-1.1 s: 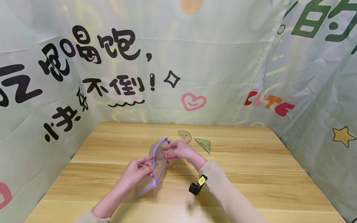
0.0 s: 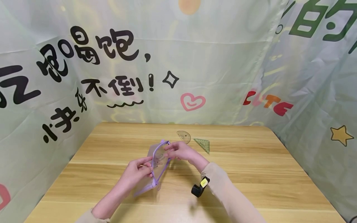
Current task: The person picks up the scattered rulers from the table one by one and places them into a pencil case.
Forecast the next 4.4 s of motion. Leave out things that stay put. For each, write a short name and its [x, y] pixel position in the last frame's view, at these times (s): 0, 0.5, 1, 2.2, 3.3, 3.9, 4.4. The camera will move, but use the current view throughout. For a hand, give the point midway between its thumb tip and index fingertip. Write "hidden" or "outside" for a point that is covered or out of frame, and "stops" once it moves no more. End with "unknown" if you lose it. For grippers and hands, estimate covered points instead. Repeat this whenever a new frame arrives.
right hand: [168, 153] [169, 154] [170, 153] [174, 151] [186, 147] [189, 146] [193, 144]

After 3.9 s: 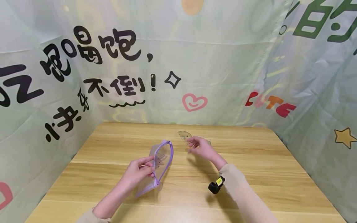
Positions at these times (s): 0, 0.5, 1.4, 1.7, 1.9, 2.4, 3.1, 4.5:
right hand: [191, 147] [195, 145] [199, 142] [200, 141] [202, 140] [203, 139] [205, 139] [209, 145]

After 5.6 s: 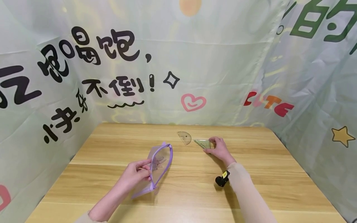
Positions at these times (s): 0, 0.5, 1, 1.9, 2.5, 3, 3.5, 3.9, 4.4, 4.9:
green triangular set square: [204, 144] [204, 143] [204, 144] [203, 145] [203, 146] [203, 146] [202, 147] [199, 147] [196, 148] [192, 147]
right hand: [211, 145] [210, 144] [210, 144] [210, 144] [211, 144] [210, 145] [209, 145] [207, 145] [204, 145] [200, 145]

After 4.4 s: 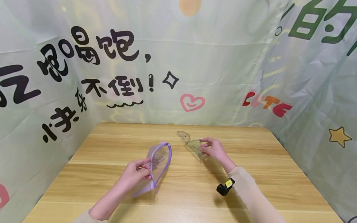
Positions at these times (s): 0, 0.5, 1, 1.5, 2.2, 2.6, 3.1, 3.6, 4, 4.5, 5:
green triangular set square: [195, 147] [191, 147] [186, 148] [182, 148] [178, 150] [174, 150] [170, 151] [164, 152] [161, 154] [158, 157] [157, 158]
right hand: [203, 145] [199, 145] [193, 146] [189, 148] [185, 148] [180, 148] [176, 148] [171, 150] [168, 151] [165, 154] [165, 156]

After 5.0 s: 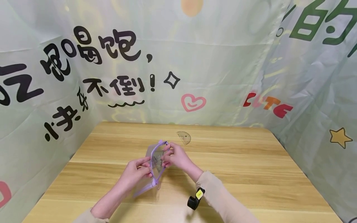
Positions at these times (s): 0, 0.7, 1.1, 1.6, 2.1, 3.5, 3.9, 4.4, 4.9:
right hand: [166, 156] [165, 156] [166, 156] [167, 153] [169, 149] [180, 137] [181, 133] stops

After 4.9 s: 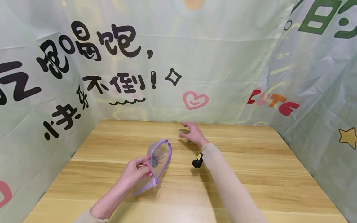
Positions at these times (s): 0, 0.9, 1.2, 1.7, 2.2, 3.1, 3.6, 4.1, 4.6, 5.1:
translucent semicircular protractor: [185, 133] [185, 134] [185, 135] [186, 136] [186, 137] [188, 140] [187, 142] [187, 143] [186, 144] [183, 144]
right hand: [183, 130] [185, 134] [187, 135] [188, 136] [188, 138] [190, 142] stops

